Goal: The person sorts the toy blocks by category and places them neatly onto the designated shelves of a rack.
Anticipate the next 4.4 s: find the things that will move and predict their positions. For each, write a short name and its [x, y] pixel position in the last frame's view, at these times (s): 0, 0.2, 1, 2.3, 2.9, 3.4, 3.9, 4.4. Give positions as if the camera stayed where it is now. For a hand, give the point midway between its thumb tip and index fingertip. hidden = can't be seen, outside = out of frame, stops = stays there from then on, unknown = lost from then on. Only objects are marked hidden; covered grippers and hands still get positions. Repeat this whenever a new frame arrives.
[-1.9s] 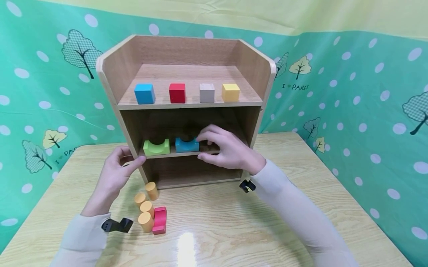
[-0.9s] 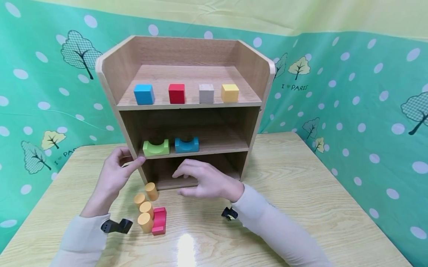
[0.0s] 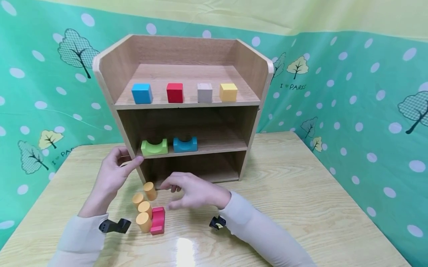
red arch block: [158, 220] [158, 220] [158, 220] [161, 218] [164, 218] [166, 214] [166, 213] [167, 210]
right hand: [160, 200] [156, 204] [150, 217] [154, 223] [159, 222] [166, 215] stops

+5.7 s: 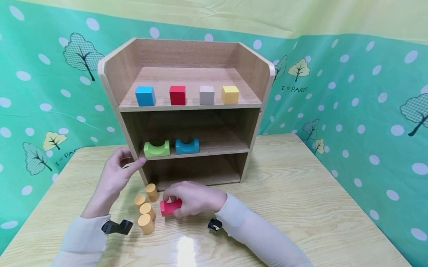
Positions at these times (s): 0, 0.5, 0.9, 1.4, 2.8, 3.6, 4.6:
red arch block: [171, 208] [176, 205] [184, 198] [191, 194] [219, 162] [221, 148] [219, 145]
right hand: [166, 211] [171, 209] [180, 203] [186, 200] [214, 167] [215, 150] [213, 147]

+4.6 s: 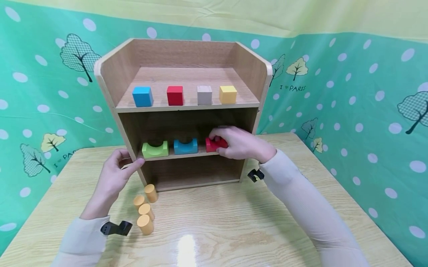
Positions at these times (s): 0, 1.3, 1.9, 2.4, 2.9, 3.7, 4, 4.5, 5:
right hand: [211, 147] [213, 146] [203, 160] [195, 171] [189, 179] [178, 188] [174, 189] [167, 192] [163, 192]

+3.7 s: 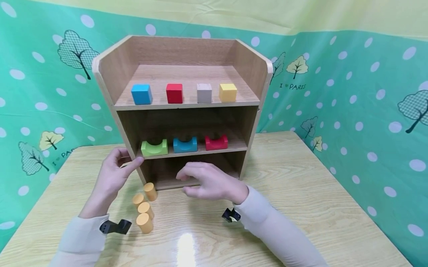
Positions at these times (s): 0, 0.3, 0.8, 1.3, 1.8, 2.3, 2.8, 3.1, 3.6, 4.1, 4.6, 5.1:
right hand: [177, 186] [174, 188] [166, 191] [162, 190] [157, 188] [153, 189] [149, 189] [147, 189] [145, 192] [147, 191] [148, 191] [149, 186]

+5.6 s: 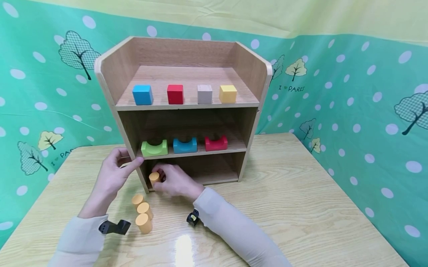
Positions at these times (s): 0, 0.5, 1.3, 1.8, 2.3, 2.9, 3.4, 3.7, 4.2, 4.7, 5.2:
right hand: [150, 182] [152, 179] [152, 177] [155, 176] [159, 176] [158, 183] [152, 191] [149, 196] [143, 201] [140, 202] [140, 203]

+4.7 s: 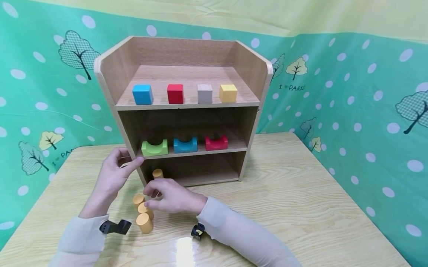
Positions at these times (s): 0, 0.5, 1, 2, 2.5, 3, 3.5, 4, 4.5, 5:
orange wooden cylinder: [138, 200] [138, 200] [138, 200] [142, 196] [149, 193] [153, 195] [154, 196] [156, 198] [157, 199] [159, 200]
right hand: [141, 202] [140, 203] [133, 201] [135, 197] [143, 195] [148, 195] [148, 199] [152, 200] stops

